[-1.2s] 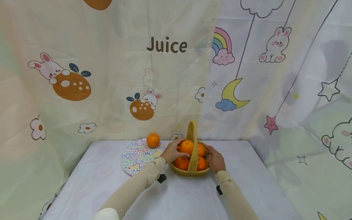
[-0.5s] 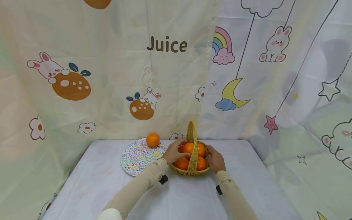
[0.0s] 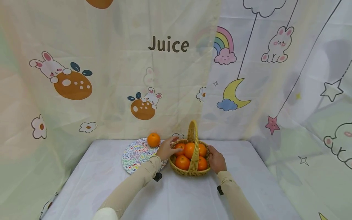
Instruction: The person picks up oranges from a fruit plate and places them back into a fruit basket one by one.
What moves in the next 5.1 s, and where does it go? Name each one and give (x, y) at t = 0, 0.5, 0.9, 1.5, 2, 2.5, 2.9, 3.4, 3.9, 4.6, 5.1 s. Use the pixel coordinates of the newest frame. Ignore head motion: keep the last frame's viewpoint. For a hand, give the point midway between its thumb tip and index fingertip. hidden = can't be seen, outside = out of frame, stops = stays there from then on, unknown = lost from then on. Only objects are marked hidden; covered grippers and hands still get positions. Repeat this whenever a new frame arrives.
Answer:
orange: (154, 140) (154, 140) (154, 140) (154, 140) (155, 140) (154, 139) (154, 140) (154, 140) (153, 140) (156, 137) (162, 140)
left hand: (182, 143) (165, 136) (152, 137) (152, 138) (151, 140) (152, 140) (153, 139) (152, 140) (151, 140) (155, 137) (162, 139)

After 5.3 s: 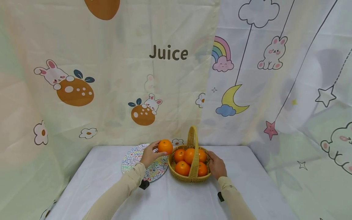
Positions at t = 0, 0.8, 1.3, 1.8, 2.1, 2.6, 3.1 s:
orange: (165, 147) (171, 151) (174, 153) stops
left hand: (165, 147) (172, 151) (174, 153) (174, 154) (173, 155) (167, 154) (154, 153)

